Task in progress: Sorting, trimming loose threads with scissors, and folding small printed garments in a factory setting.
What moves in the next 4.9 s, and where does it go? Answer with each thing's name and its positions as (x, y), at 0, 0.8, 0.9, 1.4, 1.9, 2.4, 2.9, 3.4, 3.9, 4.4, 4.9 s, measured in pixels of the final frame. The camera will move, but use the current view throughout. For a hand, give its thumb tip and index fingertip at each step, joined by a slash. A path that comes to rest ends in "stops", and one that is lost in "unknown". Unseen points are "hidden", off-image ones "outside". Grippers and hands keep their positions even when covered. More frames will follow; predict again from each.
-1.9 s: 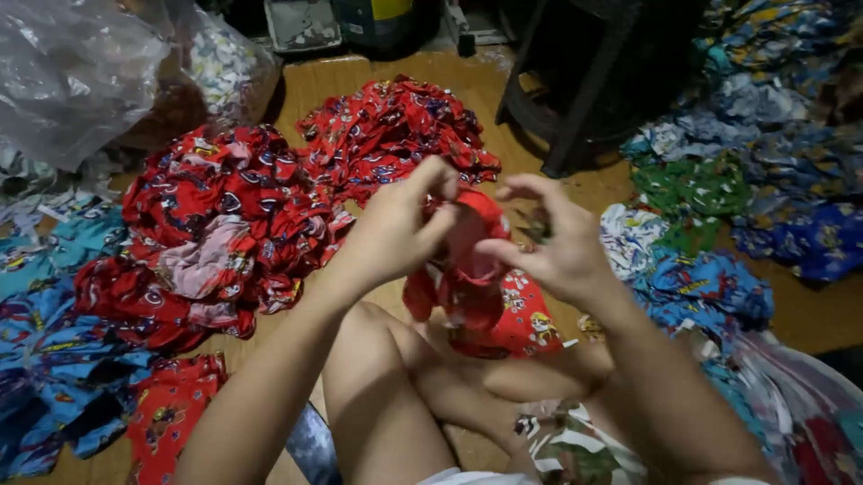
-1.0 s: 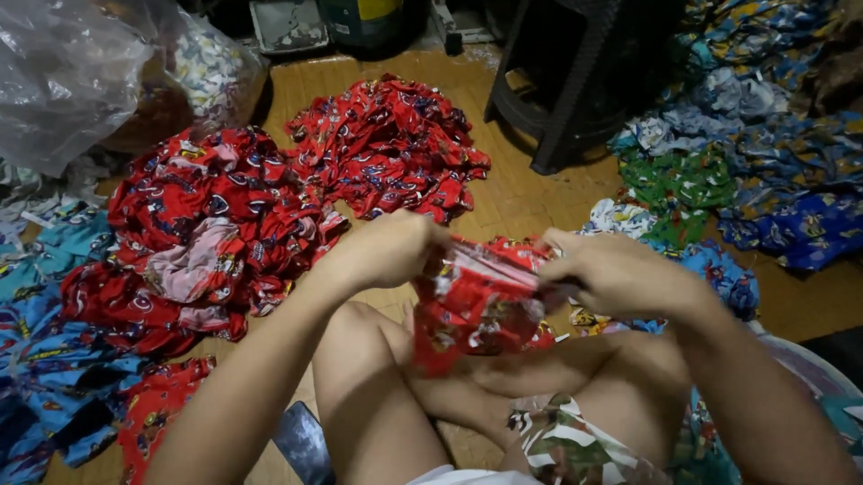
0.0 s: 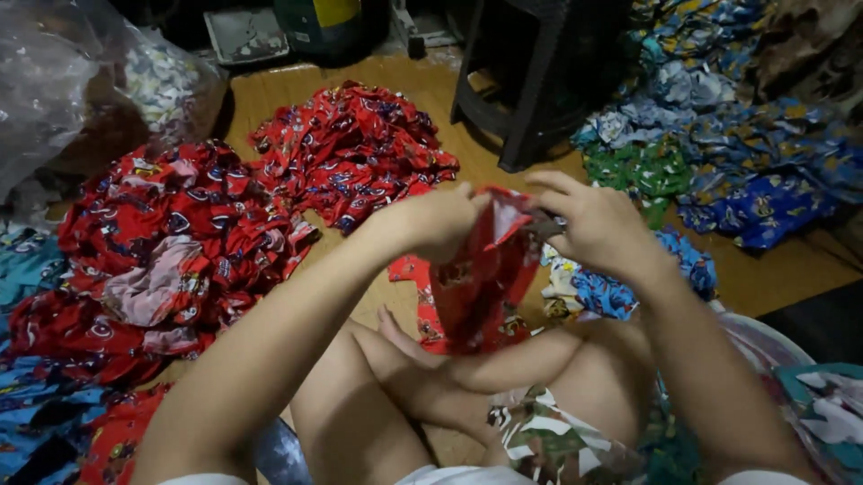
red puppy-print shorts: (483, 267) (475, 261) (474, 249) (448, 225) (277, 409) (351, 376) (366, 343) (468, 271) (465, 260) hidden hidden
red puppy-print T-shirt: (434, 307) (434, 307) (434, 307) (434, 307) (434, 307) (434, 307) (434, 307) (434, 307) (475, 285) (460, 250) (463, 255)
green thread snips: (546, 224) (585, 218) (600, 210) (539, 216) (311, 482) (449, 354) hidden hidden hidden (519, 269) hidden
left hand: (436, 242)/(484, 194) (402, 213)/(370, 222) (381, 226)/(384, 220) (368, 194)/(374, 178) (197, 408)/(208, 400) (326, 328)/(310, 310) (316, 341)/(306, 350) (427, 271)/(412, 269) (438, 300)/(429, 302) (432, 252)/(407, 253) (430, 254)/(422, 254)
right hand: (543, 226)/(541, 210) (593, 231)/(571, 227) (595, 221)/(578, 208) (507, 226)/(504, 177) outside/(285, 483) (436, 368)/(433, 347) (385, 332)/(400, 328) (505, 281)/(522, 291) (530, 299)/(533, 303) (510, 242)/(510, 248) (506, 271)/(511, 275)

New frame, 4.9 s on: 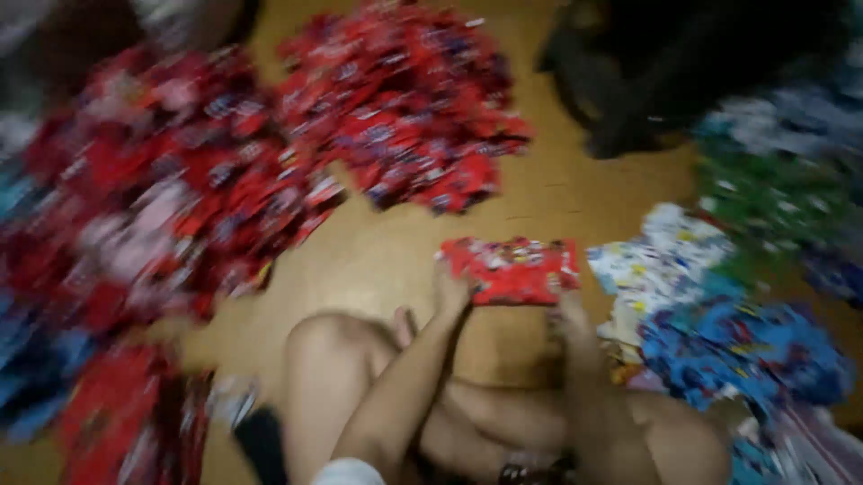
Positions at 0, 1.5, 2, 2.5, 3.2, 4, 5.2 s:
red puppy-print T-shirt: (510, 271) (123, 453) (117, 436) stops
green thread snips: hidden hidden hidden (593, 306) (585, 321) (574, 324) (533, 433)
red Captain America shorts: hidden hidden hidden hidden hidden (413, 156) (442, 370)
left hand: (470, 262)/(460, 256) outside outside outside (179, 402)/(157, 379) (397, 148)/(391, 145) (439, 435)/(418, 364)
right hand: (553, 294)/(557, 297) (520, 284)/(522, 279) unknown

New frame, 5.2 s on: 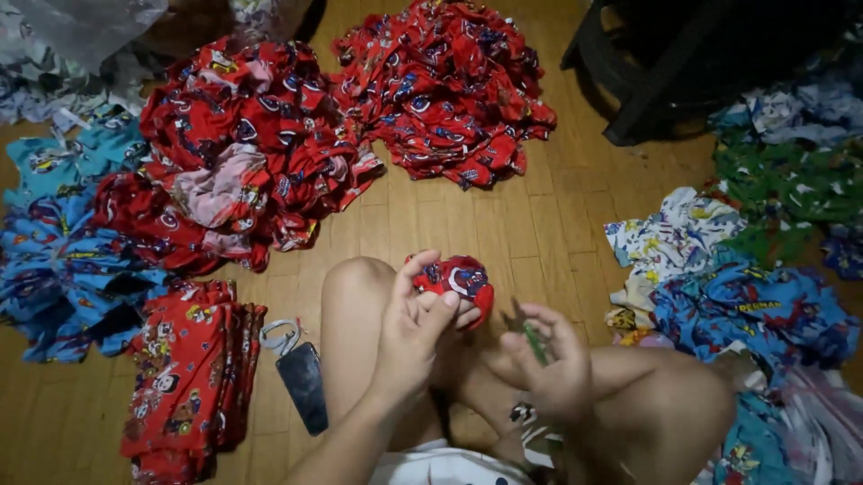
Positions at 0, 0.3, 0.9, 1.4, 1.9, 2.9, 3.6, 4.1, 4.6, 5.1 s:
green thread snips: (530, 334) (516, 343) (555, 333) (539, 310) (548, 325) (524, 321) (516, 332) (503, 334) (539, 313) (563, 311)
red Captain America shorts: (456, 287) (454, 298) (434, 307) (371, 339) (373, 323) (388, 319) (369, 325) (368, 327) (379, 346) (360, 333)
left hand: (450, 302)/(436, 258) (455, 321)/(440, 273) (397, 329)/(386, 287) (291, 281)/(279, 268) (454, 320)/(452, 313) (449, 281)/(461, 288) (446, 295)/(451, 296) (452, 313)/(464, 307) (406, 280)/(403, 260) (302, 162)/(302, 156)
right hand: (509, 345)/(523, 309) (491, 353)/(506, 319) (535, 339)/(542, 314) (535, 324)/(547, 309) (540, 332)/(552, 318) (478, 335)/(495, 299) (488, 334)/(502, 288) (478, 338)/(489, 307) (524, 321)/(530, 295) (547, 320)/(555, 296)

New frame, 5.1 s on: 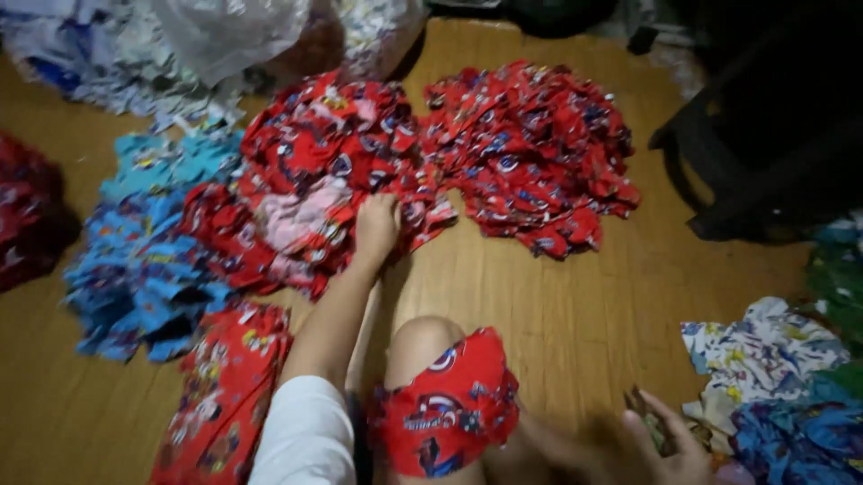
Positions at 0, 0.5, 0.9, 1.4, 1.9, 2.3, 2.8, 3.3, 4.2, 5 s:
green thread snips: (650, 422) (630, 381) (676, 404) (670, 481) (666, 469) (673, 451) (657, 476) (674, 484) (652, 441) outside
red Captain America T-shirt: (411, 218) (515, 209) (581, 438) (568, 441) (584, 463) (568, 420) (580, 420) (581, 419) outside (592, 446)
left hand: (399, 209)/(399, 202) (506, 165)/(499, 189) (560, 312)/(559, 316) (565, 380)/(569, 375) (585, 426)/(605, 455) (604, 446)/(586, 400) (611, 443)/(610, 436) (610, 456)/(595, 438) outside/(586, 479) (598, 442)/(604, 417)
right hand: (630, 428)/(640, 401) (596, 382)/(615, 343) (642, 380)/(651, 367) (623, 472)/(625, 453) (653, 433)/(647, 436) (646, 451)/(667, 414) (622, 472)/(650, 444) (632, 480)/(666, 432) (625, 422)/(623, 418) (696, 455)/(686, 445)

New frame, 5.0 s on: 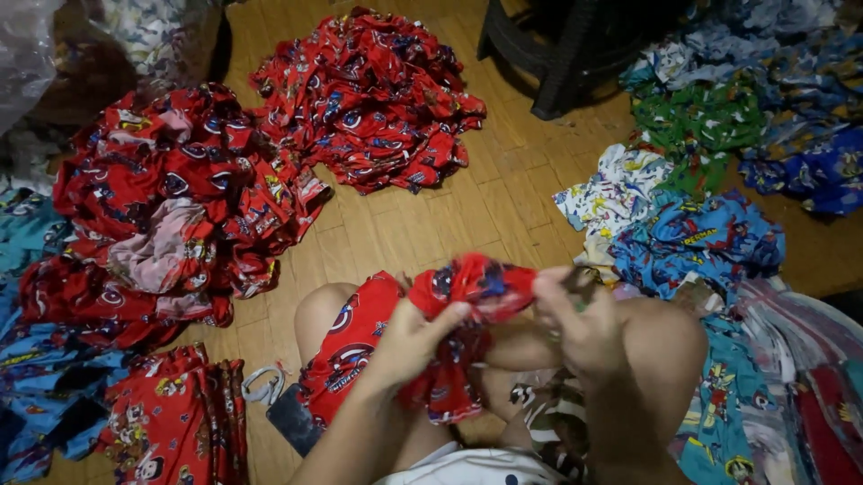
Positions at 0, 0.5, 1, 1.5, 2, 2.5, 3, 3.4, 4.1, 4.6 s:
green thread snips: (577, 286) (550, 298) (536, 300) (560, 288) (537, 323) (524, 305) (510, 320) (508, 320) (646, 208) (472, 315)
red Captain America T-shirt: (465, 317) (456, 320) (461, 321) (474, 323) (450, 310) (424, 297) (428, 303) (425, 307) (428, 338) (360, 349)
left hand: (467, 310)/(468, 289) (439, 307)/(446, 291) (476, 326)/(463, 292) (458, 327)/(462, 320) (466, 334)/(446, 259) (461, 312)/(440, 293) (462, 320)/(437, 283) (458, 321)/(433, 284) (363, 345)/(355, 309) (287, 385)/(280, 382)
right hand: (538, 281)/(531, 279) (528, 284)/(525, 291) (492, 316)/(493, 285) (543, 271)/(536, 290) (509, 323)/(502, 305) (506, 323)/(510, 278) (491, 334)/(496, 301) (493, 334)/(496, 302) (598, 210)/(599, 214) (444, 326)/(449, 317)

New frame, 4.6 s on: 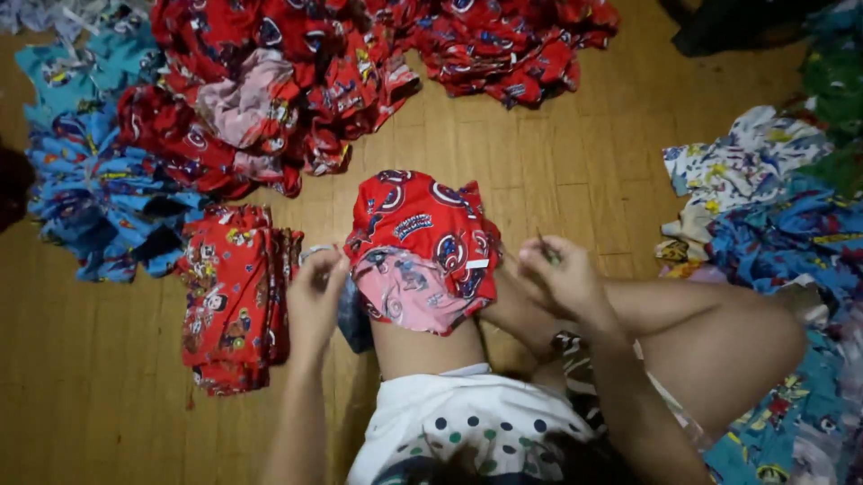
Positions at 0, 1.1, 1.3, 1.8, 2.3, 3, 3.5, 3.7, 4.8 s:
green thread snips: (549, 252) (632, 162) (814, 86) outside (695, 253) (641, 223) (594, 219) (583, 215) (772, 287)
red Captain America shorts: (464, 251) (464, 251) (464, 251) (464, 251) (464, 251) (419, 272) hidden (418, 354) (612, 313)
red Captain America T-shirt: (423, 252) (460, 214) (528, 121) (643, 88) (571, 184) stops
left hand: (348, 265)/(341, 260) (344, 214)/(333, 178) (348, 34)/outside (520, 42)/(539, 20) (366, 218)/(364, 216) (332, 279)/(329, 290) (286, 265)/(292, 247) (331, 245)/(349, 255) (549, 249)/(556, 220)
right hand: (515, 254)/(521, 246) (597, 170)/(605, 153) (763, 101)/(794, 65) (816, 111)/(815, 94) (665, 262)/(675, 246) (610, 232)/(619, 216) (566, 222)/(557, 198) (558, 218)/(555, 203) (749, 301)/(719, 269)

